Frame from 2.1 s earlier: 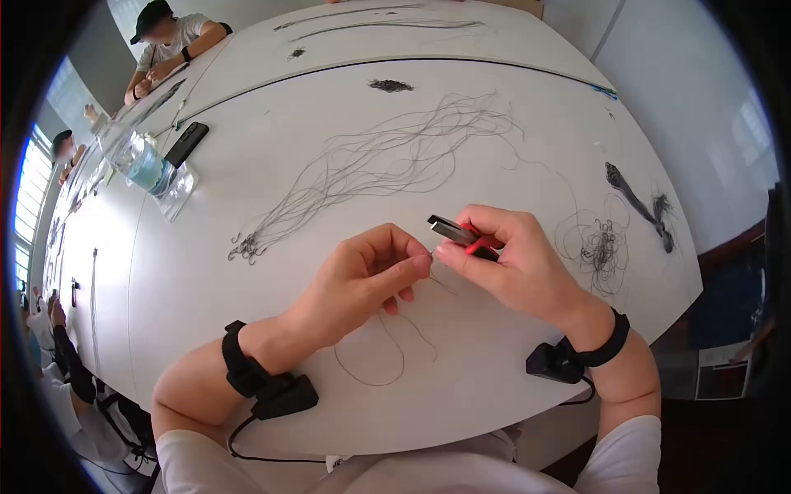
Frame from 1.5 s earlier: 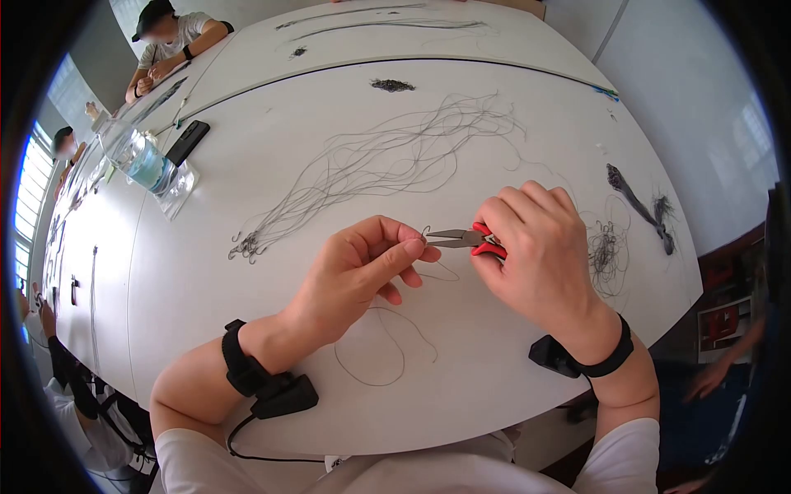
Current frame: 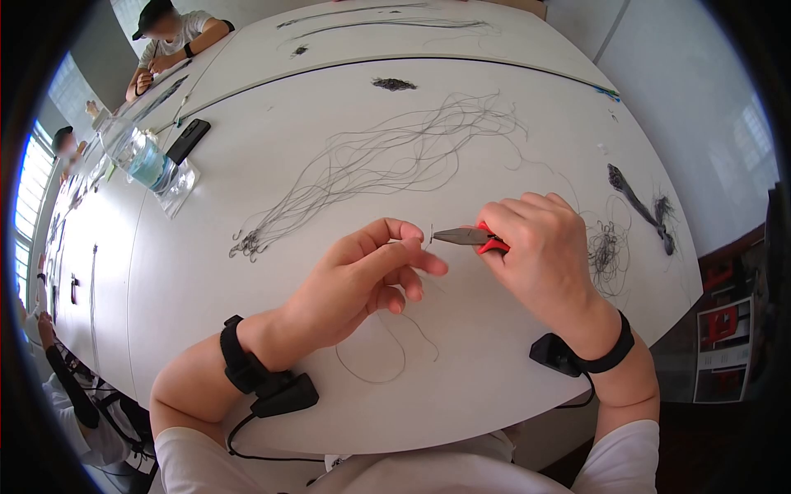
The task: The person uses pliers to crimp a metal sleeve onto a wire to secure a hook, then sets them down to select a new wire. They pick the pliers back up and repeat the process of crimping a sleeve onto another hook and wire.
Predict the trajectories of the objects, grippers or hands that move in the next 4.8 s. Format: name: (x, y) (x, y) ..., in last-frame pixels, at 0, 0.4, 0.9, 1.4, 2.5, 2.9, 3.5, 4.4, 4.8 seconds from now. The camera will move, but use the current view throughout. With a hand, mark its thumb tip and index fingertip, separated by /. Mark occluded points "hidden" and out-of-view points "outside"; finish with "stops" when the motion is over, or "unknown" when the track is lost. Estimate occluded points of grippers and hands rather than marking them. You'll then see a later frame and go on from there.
red-handled pliers: (477, 237) (482, 225) (474, 235) (470, 240) (470, 241) (472, 239) (474, 236) (469, 240) (489, 219)
thin wire with hook: (381, 336) (395, 303) (381, 320) (379, 319) (384, 316) (387, 320) (385, 314) stops
left hand: (411, 230)/(419, 239) (377, 221)/(407, 265) (412, 236)/(423, 269) (415, 247)/(417, 274) (409, 225)/(417, 265) (414, 231)/(415, 265) (415, 239)/(407, 246) (416, 249)/(403, 256) (422, 256)/(413, 280)
right hand: (484, 245)/(493, 233) (484, 231)/(499, 225) (477, 241)/(489, 233) (466, 235)/(487, 239) (472, 233)/(492, 239) (475, 232)/(491, 237) (480, 233)/(494, 231) (479, 231)/(494, 240) (499, 219)/(507, 215)

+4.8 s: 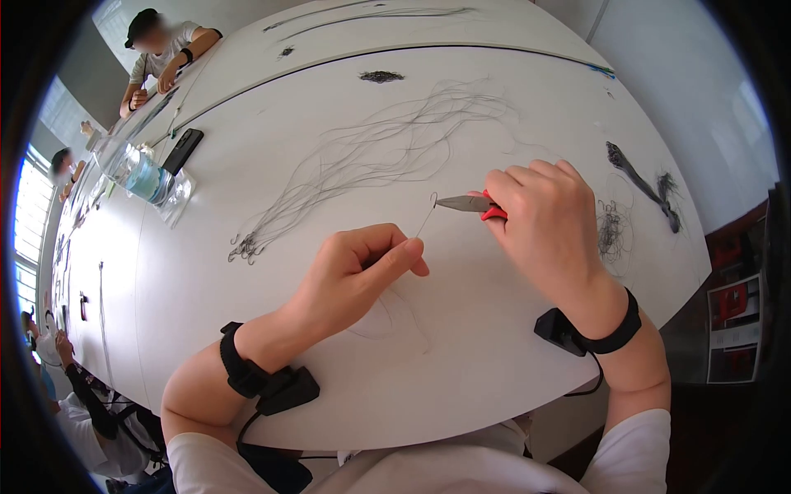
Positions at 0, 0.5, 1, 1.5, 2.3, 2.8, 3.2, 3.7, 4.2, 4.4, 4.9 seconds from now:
red-handled pliers: (482, 205) (469, 221) (469, 222) (464, 222) (500, 190) (475, 232) (462, 243) (465, 237) (550, 223) (554, 139) (480, 60)
thin wire with hook: (386, 306) (385, 272) (387, 274) (396, 271) (404, 286) (402, 300) (401, 299) (404, 300) (408, 269) (343, 176) (344, 156)
left hand: (413, 248)/(406, 273) (352, 184)/(380, 209) (402, 221)/(413, 239) (397, 237)/(410, 257) (368, 217)/(370, 166) (397, 250)/(400, 239) (399, 243)/(397, 235) (407, 260)/(412, 238) (340, 263)/(332, 253) (220, 223)/(215, 227) (241, 235)/(239, 239)
right hand: (493, 205)/(500, 200) (482, 220)/(487, 215) (480, 217)/(485, 213) (469, 218)/(482, 218) (491, 174)/(522, 187) (463, 213)/(495, 216) (430, 256)/(430, 240) (434, 247)/(439, 256) (506, 254)/(518, 248) (528, 160)/(543, 161) (485, 62)/(484, 48)

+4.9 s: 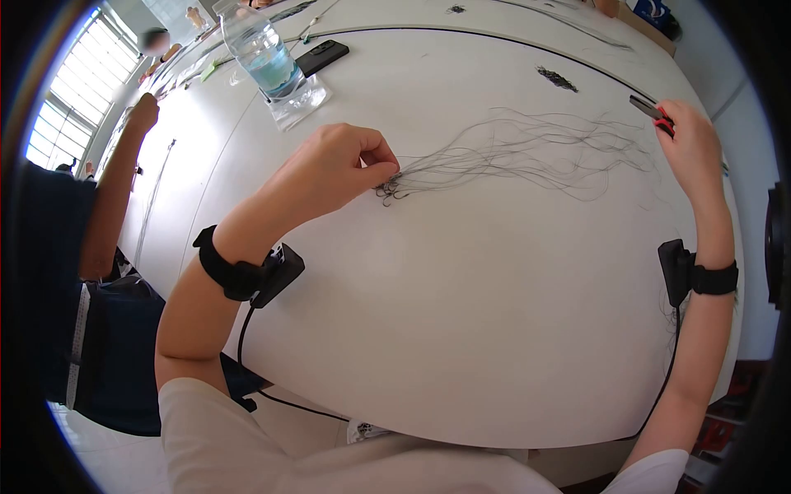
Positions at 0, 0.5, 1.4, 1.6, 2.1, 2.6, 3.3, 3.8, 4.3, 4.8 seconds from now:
red-handled pliers: (659, 119) (652, 145) (741, 191) (714, 252) (696, 272) (699, 279) (656, 316) (657, 325) (672, 293) (728, 268)
thin wire with hook: hidden hidden hidden hidden hidden hidden (661, 274) (662, 294) (721, 304) (644, 325)
long bundle of hooked wires: (525, 158) (521, 163) (496, 141) (516, 137) stops
tangled pile of hooked wires: (671, 321) (671, 321) (671, 321) (671, 321) (681, 316) (694, 326) (682, 272) (635, 320) (664, 306) (699, 294)
left hand: (387, 171)/(379, 173) (396, 171)/(392, 167) (348, 178)/(343, 164) (411, 226)/(413, 204) (591, 377)/(608, 358) (631, 319)/(627, 307) (634, 321)/(625, 314) (669, 279)/(659, 271) unknown
right hand: (662, 122)/(666, 111) (648, 147)/(656, 141) (731, 187)/(735, 186) (711, 263)/(715, 259) (694, 290)/(697, 285) (691, 294)/(691, 285) (649, 331)/(664, 300) (647, 345)/(638, 327) (667, 306)/(673, 305) (714, 280)/(711, 252)

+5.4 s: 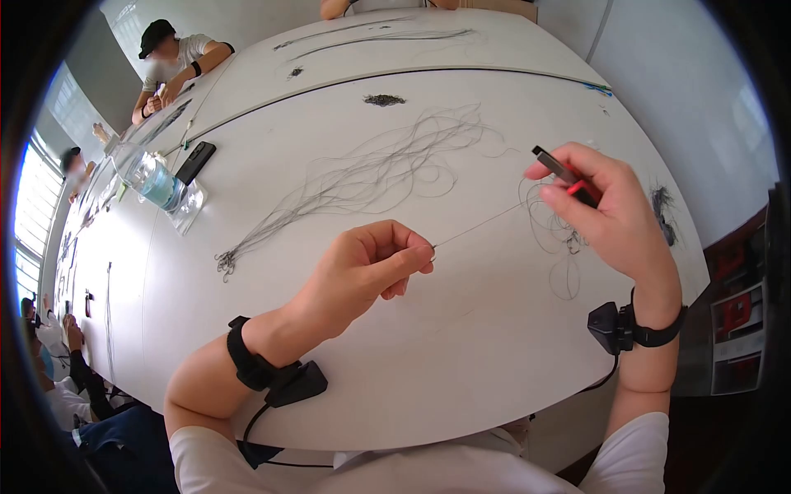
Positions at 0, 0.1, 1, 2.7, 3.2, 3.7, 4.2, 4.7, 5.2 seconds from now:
red-handled pliers: (570, 180) (561, 186) (477, 246) (479, 257) (478, 258) (477, 261) (476, 261) (480, 250) (478, 252)
thin wire with hook: (482, 224) (484, 227) (457, 268) (449, 245) (448, 245) (449, 245) (448, 245) (434, 255) (443, 249)
left hand: (423, 251)/(425, 259) (424, 253)/(425, 262) (430, 267)/(427, 279) stops
right hand: (541, 201)/(533, 190) (546, 203)/(551, 196) (495, 251)/(468, 214) (495, 236)/(488, 230) (496, 235)/(482, 224) (496, 239)/(484, 228) (495, 239)/(481, 229) (490, 246)/(473, 218) (492, 250)/(472, 224)

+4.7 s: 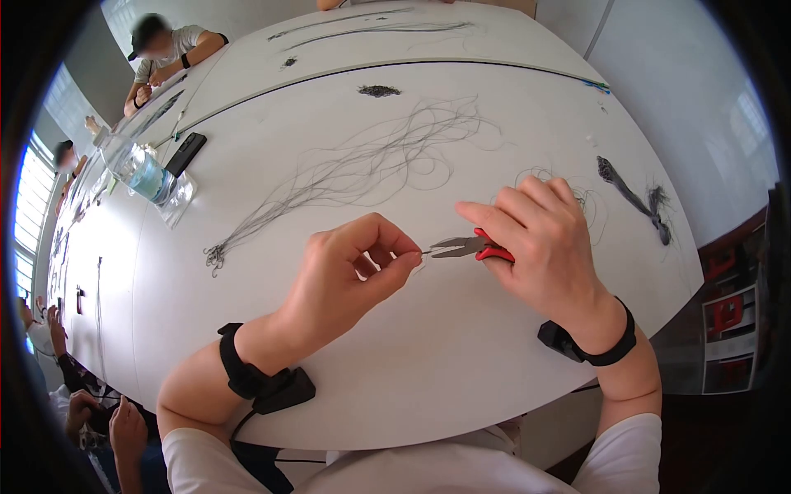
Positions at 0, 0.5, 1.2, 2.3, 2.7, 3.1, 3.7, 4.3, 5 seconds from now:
thin wire with hook: (430, 251) (439, 244) (429, 247) (433, 248) (454, 243) (452, 241) (449, 240) stops
left hand: (411, 260)/(404, 258) (410, 261)/(403, 260) (416, 250)/(413, 257) (418, 245)/(421, 263) (431, 257)/(431, 273) (427, 265)/(421, 271) (424, 268)/(419, 272) (428, 276)/(421, 285) (429, 275)/(422, 284)
right hand: (487, 242)/(471, 213) (489, 245)/(470, 218) (493, 232)/(481, 209) (493, 229)/(494, 229) (506, 234)/(511, 240) (498, 241)/(502, 244) (493, 252)/(494, 247) (499, 244)/(496, 242) (497, 242)/(504, 249)

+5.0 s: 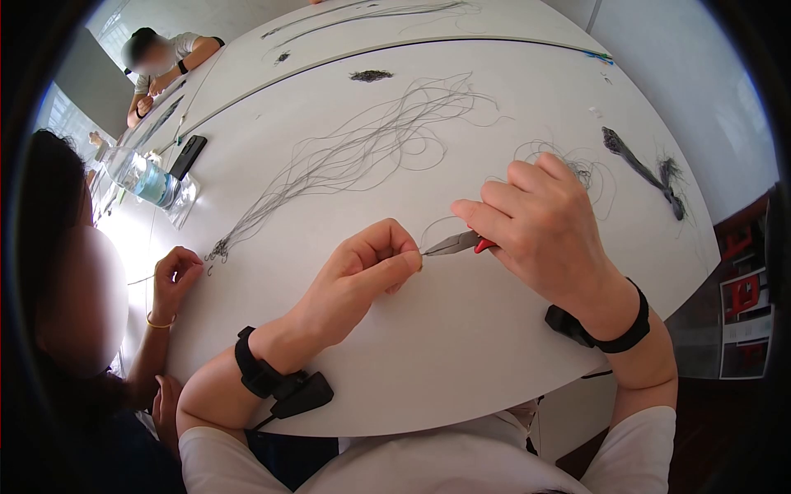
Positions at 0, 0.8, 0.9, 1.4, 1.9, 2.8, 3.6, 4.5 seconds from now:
red-handled pliers: (473, 240) (476, 227) (473, 227) (472, 229) (473, 230) (473, 234) (495, 206) (459, 239)
thin wire with hook: (434, 224) (435, 223) (435, 223) (434, 223) (435, 221) (437, 222) (437, 225) (429, 249)
left hand: (417, 257)/(412, 266) (410, 250)/(408, 262) (410, 247)/(407, 258) (409, 244)/(406, 255) (412, 249)/(409, 260) (417, 247)/(417, 252) (417, 250)/(408, 238) (419, 247)/(413, 246)
right hand: (491, 219)/(497, 226) (490, 217)/(492, 215) (491, 215)/(491, 214) (493, 209)/(498, 218) (495, 211)/(500, 219) (494, 217)/(499, 226) (468, 220)/(467, 225) (445, 257)/(453, 248)

